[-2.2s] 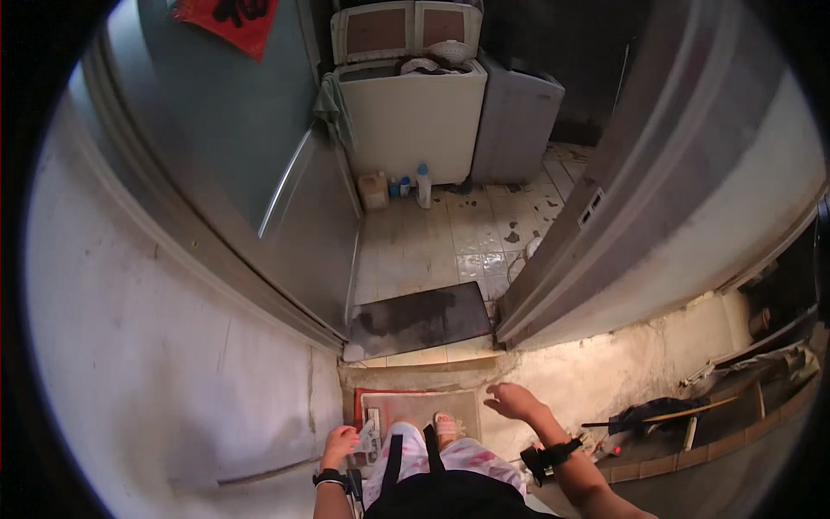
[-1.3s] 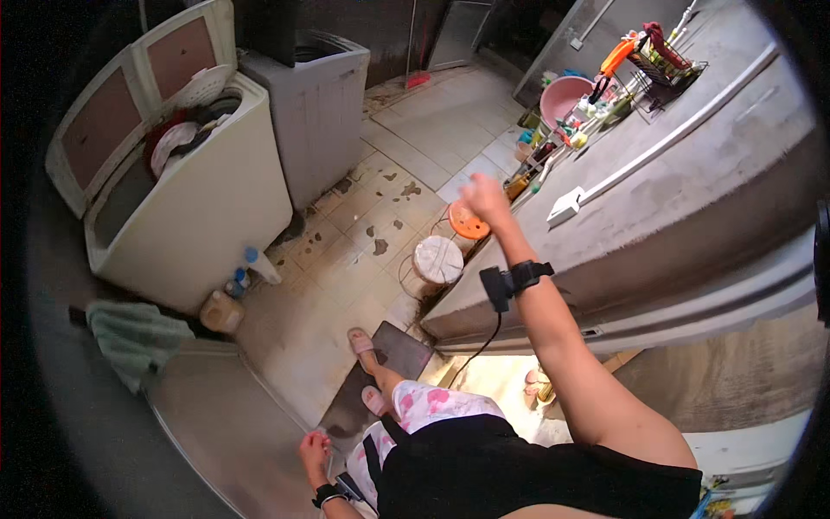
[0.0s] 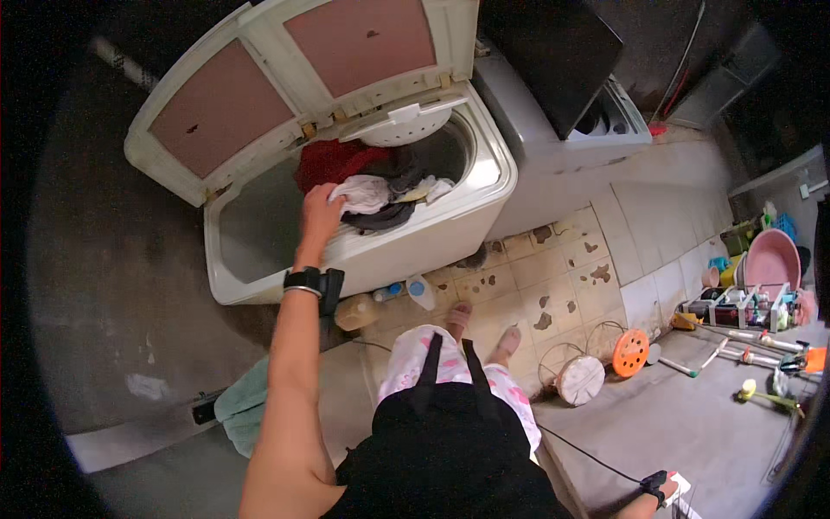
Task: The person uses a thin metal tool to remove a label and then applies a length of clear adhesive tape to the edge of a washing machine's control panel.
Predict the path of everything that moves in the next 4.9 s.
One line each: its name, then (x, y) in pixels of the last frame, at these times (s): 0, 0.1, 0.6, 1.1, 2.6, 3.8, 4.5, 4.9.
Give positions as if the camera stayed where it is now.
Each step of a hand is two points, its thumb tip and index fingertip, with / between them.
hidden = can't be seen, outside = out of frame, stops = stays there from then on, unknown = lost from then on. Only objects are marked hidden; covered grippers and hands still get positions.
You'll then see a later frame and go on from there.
white garment: (364, 195) (360, 185) (350, 159) (306, 194) (426, 195) stops
left hand: (342, 196)/(334, 182) (329, 178)/(324, 170) (233, 125)/(238, 110) (192, 166)/(199, 156) (610, 222)/(608, 221) (702, 205)/(697, 202) (735, 215)/(731, 214) (716, 213)/(712, 206)
right hand: (675, 472)/(676, 463) (675, 469)/(676, 461) (666, 466)/(666, 459) (665, 457)/(665, 451) (612, 401)/(606, 402) (700, 307)/(698, 307) (725, 273)/(722, 275) (724, 270)/(721, 270)

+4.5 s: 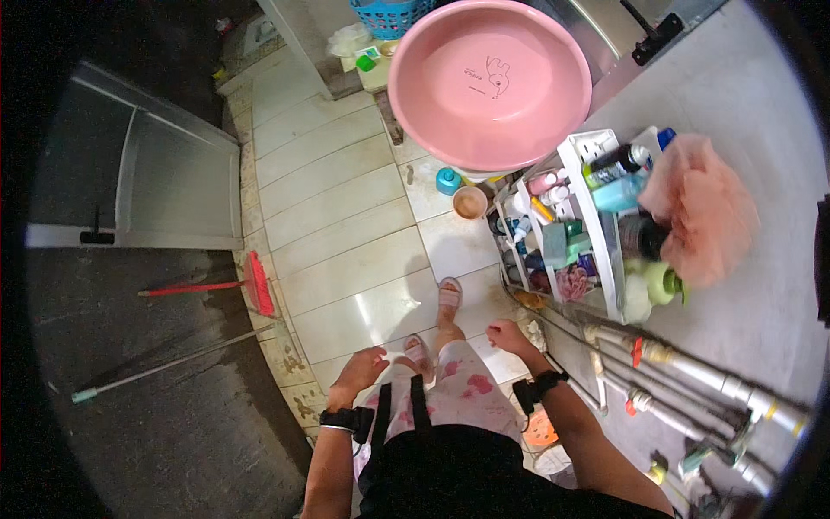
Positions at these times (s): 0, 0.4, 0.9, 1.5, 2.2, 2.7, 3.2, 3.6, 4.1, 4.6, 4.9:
pale pink plastic water scoop: (471, 202) (471, 202) (466, 211) (454, 221) (494, 323) (474, 489) outside outside outside outside outside
left hand: (385, 363)/(382, 355) (383, 367)/(369, 358) (369, 322)/(362, 333) (359, 350)/(351, 338) (336, 261)/(336, 262) (441, 323)/(439, 318) (496, 466)/(496, 460) (525, 495)/(524, 491) outside outside outside
right hand: (486, 330)/(488, 336) (468, 255)/(466, 257) (455, 236)/(464, 226) (464, 249)/(466, 245) (477, 349)/(486, 346) (449, 476)/(456, 480) outside outside outside outside outside

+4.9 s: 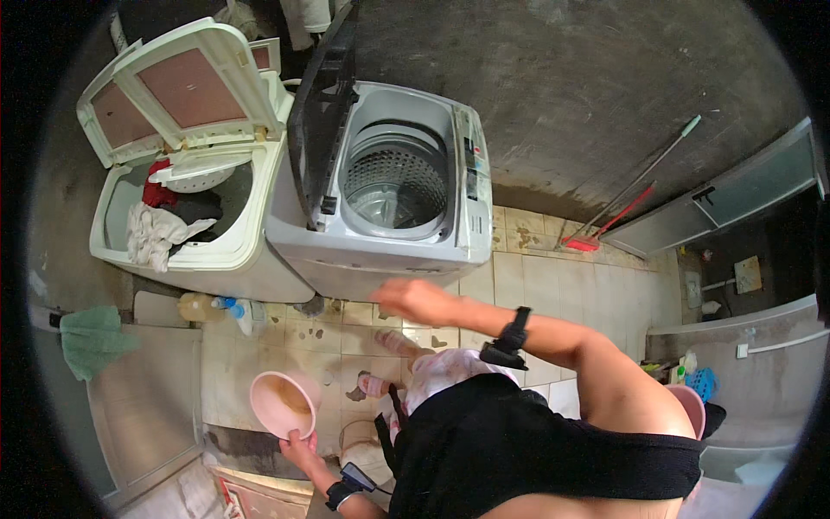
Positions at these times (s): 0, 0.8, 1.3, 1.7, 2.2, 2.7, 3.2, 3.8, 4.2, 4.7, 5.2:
pale pink plastic water scoop: (284, 404) (275, 384) (283, 360) (279, 372) (295, 363) (301, 353) (297, 348) (225, 317) (200, 233) (211, 219) hidden
left hand: (293, 431)/(287, 426) (276, 435)/(283, 427) (282, 418)/(286, 410) (283, 426)/(286, 419) (296, 420)/(298, 412) (302, 410)/(303, 404) (296, 410)/(289, 408) (229, 390)/(215, 382) (196, 272)/(192, 273) (179, 266)/(186, 275) (291, 305)/(295, 305)
right hand: (392, 311)/(376, 299) (492, 196)/(480, 180) (488, 195)/(474, 178) (492, 196)/(476, 181) (497, 201)/(481, 187) (496, 214)/(482, 196) (487, 224)/(476, 207) (480, 225)/(480, 206) (483, 222)/(486, 204) (479, 236)/(480, 220) (479, 210)/(478, 208)

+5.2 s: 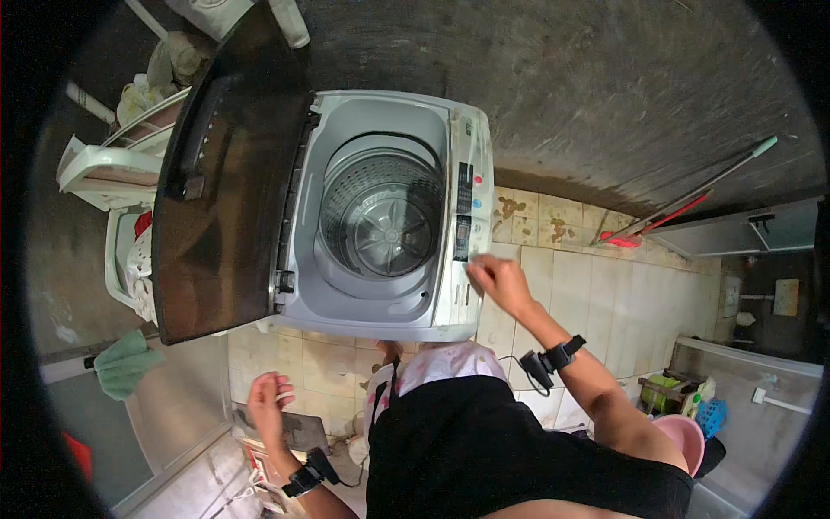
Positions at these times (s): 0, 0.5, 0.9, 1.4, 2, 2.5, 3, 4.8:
left hand: (267, 378)/(273, 373) (417, 294)/(415, 281) (396, 297)/(394, 286) (308, 376)/(306, 368) (270, 441)/(271, 439) (260, 485)/(265, 486) (277, 512)/(282, 510) outside
right hand: (473, 267)/(475, 258) (461, 138)/(460, 129) (454, 130)/(449, 122) (471, 130)/(473, 128) (319, 384)/(321, 383) (208, 401)/(209, 396) (193, 457)/(193, 455) outside

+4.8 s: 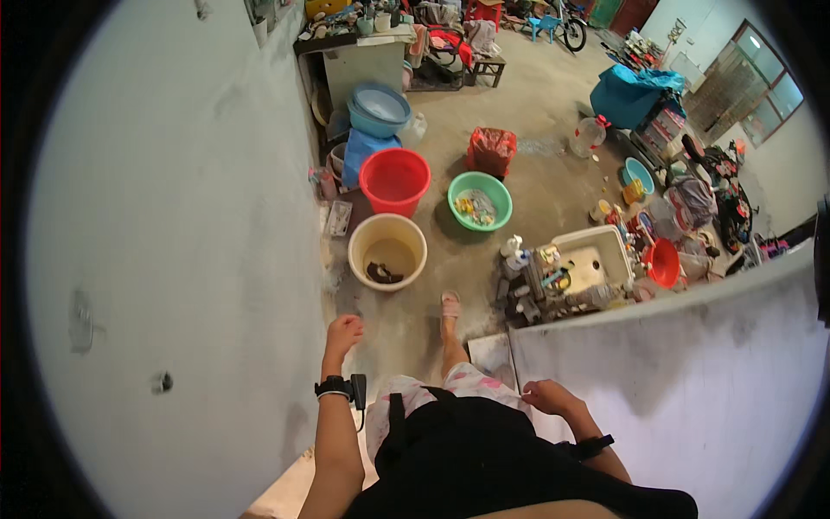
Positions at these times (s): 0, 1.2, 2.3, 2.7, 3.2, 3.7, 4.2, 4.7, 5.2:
thin flat metal tool: hidden hidden hidden (269, 46) (346, 79) (392, 141) (382, 271) (363, 443) outside
left hand: (359, 319)/(361, 319) (352, 131)/(350, 133) (248, 64)/(245, 62) (275, 44)/(273, 44) (337, 81)/(335, 82) (388, 147)/(383, 153) (505, 353)/(506, 350) (505, 450)/(506, 451) outside/(542, 515)
right hand: (524, 400)/(527, 395) (543, 197)/(543, 200) (498, 103)/(501, 105) (497, 107)/(499, 108) (414, 88)/(413, 91) (394, 134)/(394, 139) (382, 261)/(384, 262) (359, 435)/(361, 432) outside

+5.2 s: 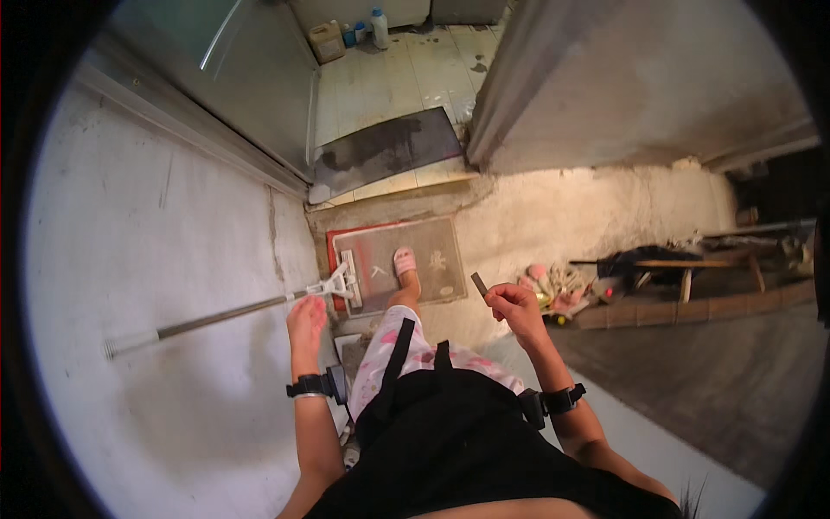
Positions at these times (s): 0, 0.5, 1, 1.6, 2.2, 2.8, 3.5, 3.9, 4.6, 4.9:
thin flat metal tool: (481, 287) (450, 80) outside outside outside outside outside outside outside outside
left hand: (312, 298)/(314, 297) (346, 96)/(351, 100) (324, 36)/(327, 42) outside outside outside outside outside outside outside
right hand: (492, 295)/(491, 297) (459, 82)/(458, 86) outside outside outside outside outside outside outside outside

